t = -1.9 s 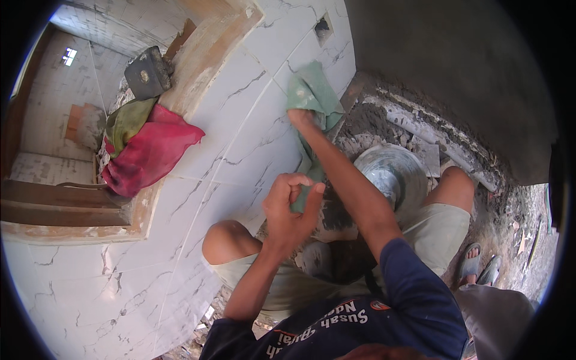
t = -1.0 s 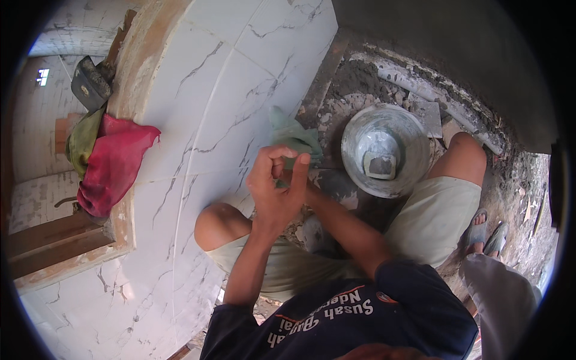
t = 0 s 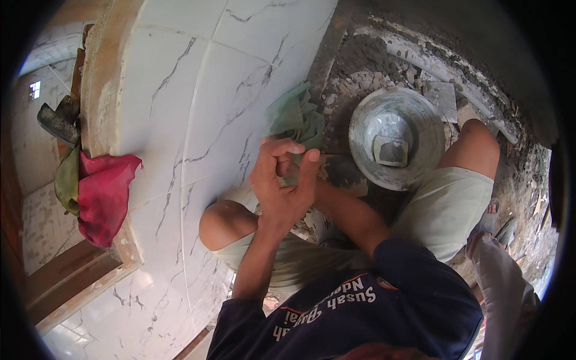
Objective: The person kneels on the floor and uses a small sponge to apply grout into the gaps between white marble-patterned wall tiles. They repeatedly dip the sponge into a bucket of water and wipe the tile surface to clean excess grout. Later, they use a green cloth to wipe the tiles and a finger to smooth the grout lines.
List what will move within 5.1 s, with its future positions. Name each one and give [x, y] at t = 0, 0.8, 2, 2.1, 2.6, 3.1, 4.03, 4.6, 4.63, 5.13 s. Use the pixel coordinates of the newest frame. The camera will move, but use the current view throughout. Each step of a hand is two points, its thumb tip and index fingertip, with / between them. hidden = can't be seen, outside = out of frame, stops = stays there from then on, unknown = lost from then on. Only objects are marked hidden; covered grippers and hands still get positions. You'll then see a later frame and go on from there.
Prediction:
green cloth: [293, 115] [304, 104] [298, 88] [297, 86] [292, 73] [268, 55] [280, 114] [298, 132] [300, 134] [306, 135]
left hand: [315, 148]/[300, 146] [315, 153]/[298, 149] [310, 155]/[292, 153] [311, 156]/[292, 152] [312, 153]/[295, 152] [312, 154]/[296, 153] [314, 151]/[303, 149] [370, 175]/[357, 166] [377, 179]/[364, 169] [387, 227]/[373, 212]
right hand: [289, 105]/[295, 99] [309, 86]/[306, 83] [302, 74]/[300, 85] [301, 73]/[299, 84] [292, 63]/[290, 74] [262, 44]/[257, 56] [301, 113]/[298, 106] [323, 101]/[311, 97] [326, 103]/[312, 99] [291, 132]/[275, 132]

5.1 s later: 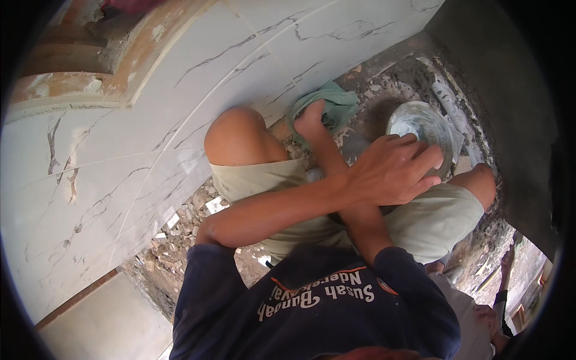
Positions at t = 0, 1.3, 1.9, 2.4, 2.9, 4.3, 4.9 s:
green cloth: [329, 103] [338, 100] [332, 96] [327, 92] [330, 113] outside [384, 41]
left hand: [432, 183]/[428, 164] [458, 213]/[461, 187] [467, 181]/[456, 153] [463, 95]/[453, 60] [409, 71]/[387, 50] [375, 35]/[370, 26] outside
right hand: [319, 93]/[301, 87] [336, 86]/[315, 82] [363, 115]/[344, 117] [351, 91]/[332, 88] [352, 88]/[343, 85] outside [352, 30]/[361, 20]

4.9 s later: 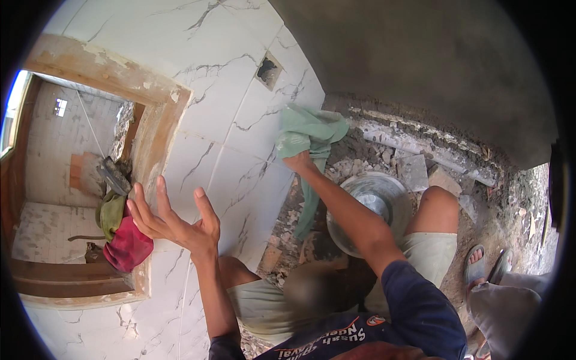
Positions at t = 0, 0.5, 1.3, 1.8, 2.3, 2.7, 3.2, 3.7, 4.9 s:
green cloth: [308, 133] [322, 145] [304, 76] [303, 65] [287, 44] [254, 44] [308, 73] [296, 57] [321, 70]
left hand: [195, 188]/[159, 177] [243, 178]/[212, 161] [245, 184]/[220, 165] [242, 184]/[217, 168] [254, 188]/[229, 173] [252, 189]/[229, 175] [257, 185]/[234, 172] [258, 187]/[238, 173] [256, 187]/[236, 177]
right hand: [277, 147]/[280, 130] [329, 115]/[335, 111] [274, 84]/[271, 72] [263, 60]/[267, 50] [244, 57]/[245, 41] [221, 77]/[219, 54] [263, 67]/[267, 53] [261, 53]/[263, 38] [292, 35]/[294, 30]

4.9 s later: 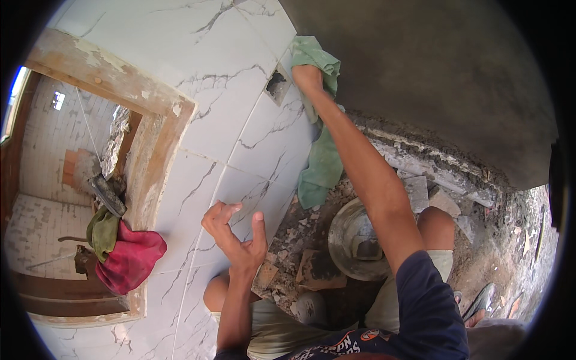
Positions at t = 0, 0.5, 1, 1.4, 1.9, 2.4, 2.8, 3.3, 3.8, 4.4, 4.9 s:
green cloth: [322, 90] [317, 85] [310, 79] [313, 85] [325, 124] [327, 163] [320, 169] [315, 161] [313, 102] [314, 165] [309, 197]
left hand: [255, 214]/[235, 206] [258, 212]/[239, 204] [256, 213]/[237, 205] [256, 213]/[237, 205] [268, 205]/[251, 196] [264, 208]/[247, 199] [258, 213]/[242, 204] [260, 213]/[244, 204] [260, 211]/[245, 203] [267, 209]/[253, 200] [264, 209]/[245, 201]
right hand: [295, 52]/[298, 46] [289, 68]/[289, 60] [277, 68]/[280, 56] [281, 72]/[286, 62] [298, 108]/[302, 91] [338, 132]/[342, 132] [324, 137]/[327, 135] [307, 121]/[308, 114] [280, 97]/[285, 82] [286, 157]/[292, 147] [277, 244]/[280, 234]

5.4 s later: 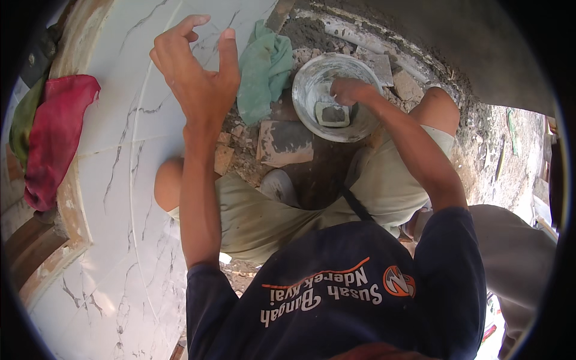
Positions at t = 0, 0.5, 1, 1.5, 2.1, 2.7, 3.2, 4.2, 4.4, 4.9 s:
left hand: [231, 35]/[208, 19] [242, 31]/[222, 13] [238, 31]/[221, 14] [232, 39]/[216, 23] [236, 41]/[222, 23] [233, 40]/[220, 23] [236, 38]/[222, 21] [232, 42]/[218, 25] [235, 37]/[223, 21] [243, 33]/[226, 14]
right hand: [338, 99]/[332, 92] [327, 107]/[316, 95] [327, 103]/[314, 99] [261, 0]/outside outside outside outside outside outside [338, 114]/[329, 103]

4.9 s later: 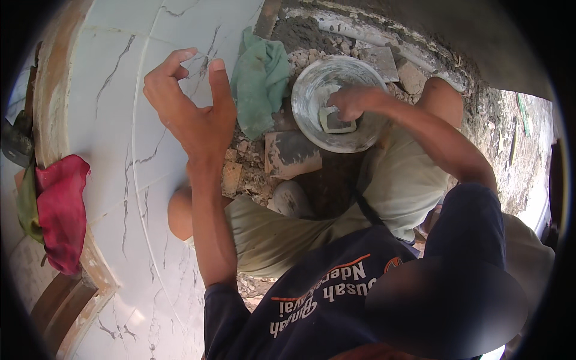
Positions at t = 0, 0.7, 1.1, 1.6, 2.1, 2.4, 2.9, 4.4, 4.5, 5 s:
right hand: [342, 120]/[332, 107] [325, 122]/[313, 100] [324, 122]/[313, 101] [324, 116]/[315, 105] outside outside outside outside outside outside

